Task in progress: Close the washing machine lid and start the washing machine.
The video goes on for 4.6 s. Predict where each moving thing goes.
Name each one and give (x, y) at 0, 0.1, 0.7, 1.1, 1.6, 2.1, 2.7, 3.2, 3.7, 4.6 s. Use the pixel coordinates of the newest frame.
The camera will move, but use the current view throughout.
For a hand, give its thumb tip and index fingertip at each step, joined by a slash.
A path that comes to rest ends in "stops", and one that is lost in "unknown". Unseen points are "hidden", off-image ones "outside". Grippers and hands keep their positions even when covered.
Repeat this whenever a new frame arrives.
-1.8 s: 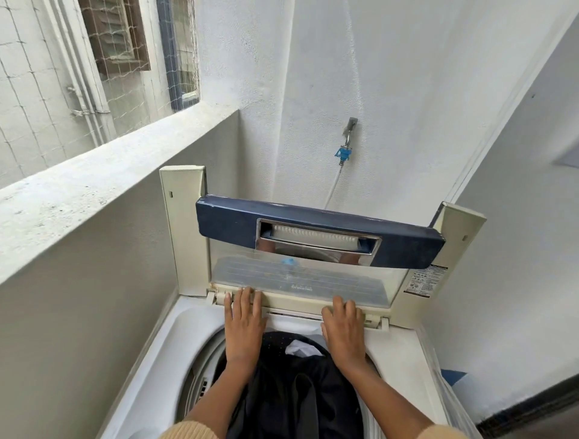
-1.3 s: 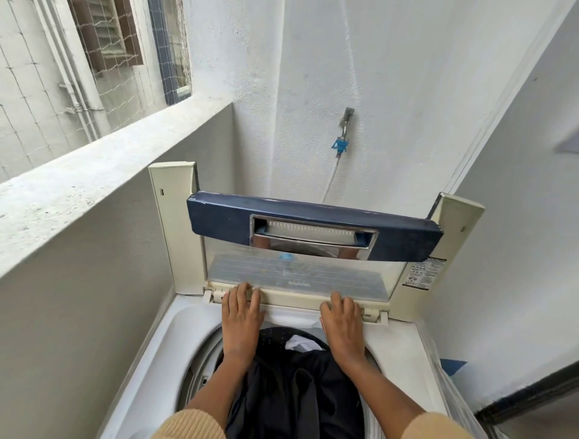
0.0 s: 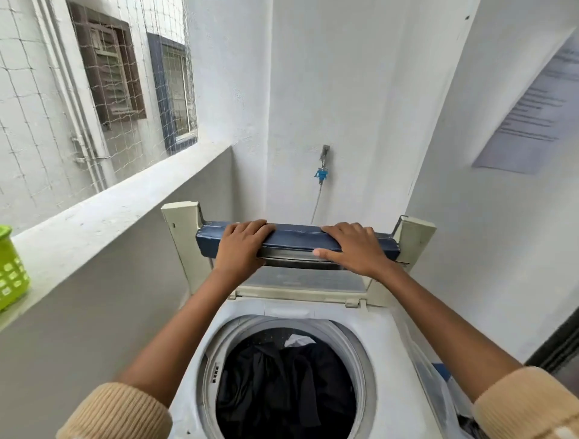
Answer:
washing machine lid with blue trim and window: (297, 253) (297, 260) (290, 320) (289, 338) (287, 343) (286, 344) (289, 348) stops
left hand: (263, 256)/(273, 223) (259, 271)/(269, 237) (240, 370)/(255, 312) (270, 435)/(268, 374) outside/(264, 399) (292, 397)/(285, 360) (285, 397)/(278, 364) outside outside outside
right hand: (315, 250)/(322, 228) (315, 266)/(325, 238) (319, 379)/(331, 337) (312, 422)/(324, 373) outside/(322, 397) (297, 406)/(310, 357) (321, 395)/(324, 363) outside outside outside

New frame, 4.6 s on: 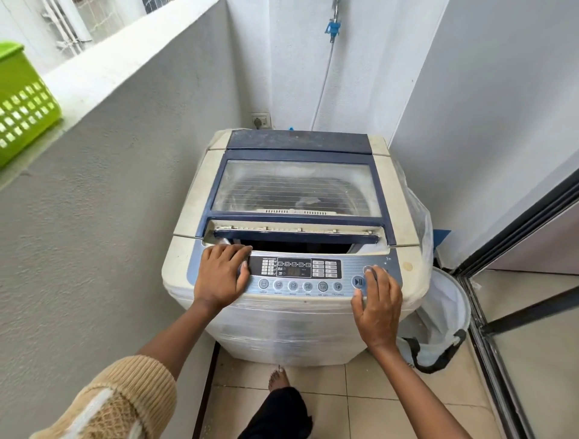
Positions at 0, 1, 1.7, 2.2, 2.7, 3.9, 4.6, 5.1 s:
left hand: (244, 263)/(246, 254) (244, 263)/(244, 254) (243, 265)/(244, 255) (243, 265)/(244, 255) (243, 264)/(244, 255) (244, 264)/(244, 254) (244, 263)/(244, 252) (242, 230)/(271, 233)
right hand: (361, 288)/(369, 273) (360, 284)/(368, 272) (347, 293)/(361, 274) (341, 304)/(359, 275) (339, 306)/(359, 275) (339, 306)/(359, 277) (339, 306)/(360, 278) (357, 235)/(330, 239)

